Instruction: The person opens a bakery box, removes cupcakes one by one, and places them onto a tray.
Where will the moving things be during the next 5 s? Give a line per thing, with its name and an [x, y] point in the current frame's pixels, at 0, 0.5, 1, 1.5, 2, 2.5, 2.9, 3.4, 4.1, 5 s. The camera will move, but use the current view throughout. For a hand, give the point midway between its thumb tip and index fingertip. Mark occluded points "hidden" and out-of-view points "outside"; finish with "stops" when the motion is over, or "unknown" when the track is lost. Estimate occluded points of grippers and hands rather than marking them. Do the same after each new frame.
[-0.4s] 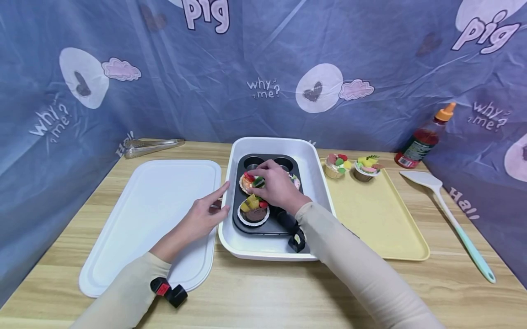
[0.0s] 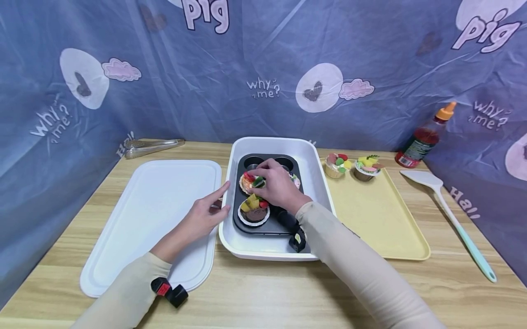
cream cupcake with orange drizzle and fruit: [250, 182] [252, 178] [260, 172] [268, 169] [274, 167] [283, 163] [312, 158] [345, 162] [349, 179] [345, 190]
right hand: [252, 183] [251, 179] [260, 172] [269, 166] [275, 166] [285, 161] [317, 153] [352, 158] [358, 174] [351, 184]

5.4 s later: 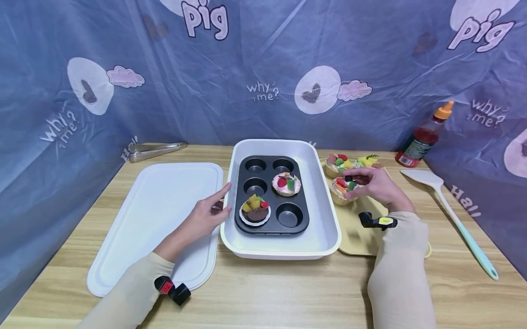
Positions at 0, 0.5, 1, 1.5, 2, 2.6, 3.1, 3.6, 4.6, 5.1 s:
right hand: [350, 185] [351, 184] [353, 169] [329, 159] [300, 164] [294, 174] [293, 178] [294, 181] [293, 183] [293, 187]

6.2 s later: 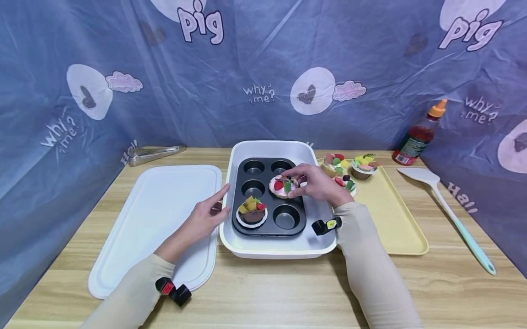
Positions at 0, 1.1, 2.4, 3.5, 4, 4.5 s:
pink frosted cupcake with strawberry: [282, 186] [283, 186] [298, 172] [351, 166] [376, 170] [381, 182]
right hand: [291, 186] [291, 188] [308, 170] [366, 162] [392, 166] [396, 178]

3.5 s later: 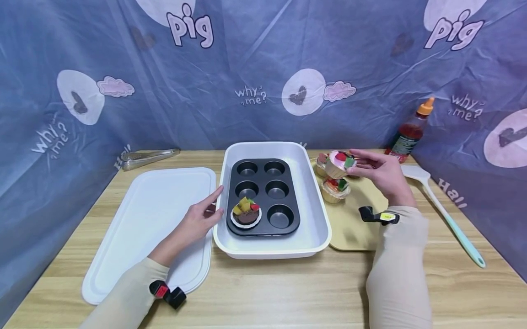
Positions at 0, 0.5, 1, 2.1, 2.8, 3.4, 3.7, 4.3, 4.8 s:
pink frosted cupcake with strawberry: [341, 164] [365, 168] [371, 180] [366, 190] stops
right hand: [357, 160] [383, 164] [387, 175] [377, 185] [379, 180] [336, 168] [311, 173] [269, 192] [248, 209]

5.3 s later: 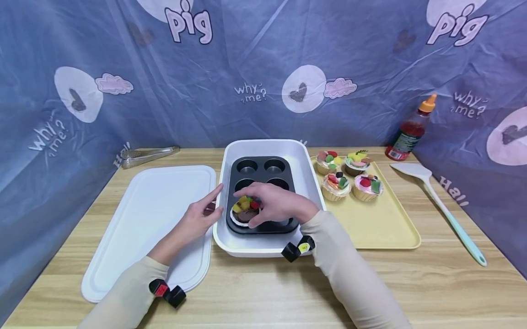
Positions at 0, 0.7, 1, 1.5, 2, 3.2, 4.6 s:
chocolate cupcake with yellow fruit in white liner: [245, 211] [246, 212] [246, 212] [247, 212] [247, 212] [246, 213] [294, 183]
right hand: [245, 212] [246, 216] [246, 217] [245, 217] [246, 218] [247, 220] [298, 186]

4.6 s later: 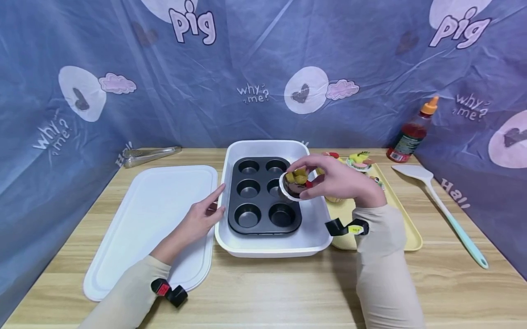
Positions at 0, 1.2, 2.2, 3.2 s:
chocolate cupcake with yellow fruit in white liner: [296, 184] [345, 174] [350, 198] [351, 214]
right hand: [300, 187] [354, 172] [360, 198] [356, 216]

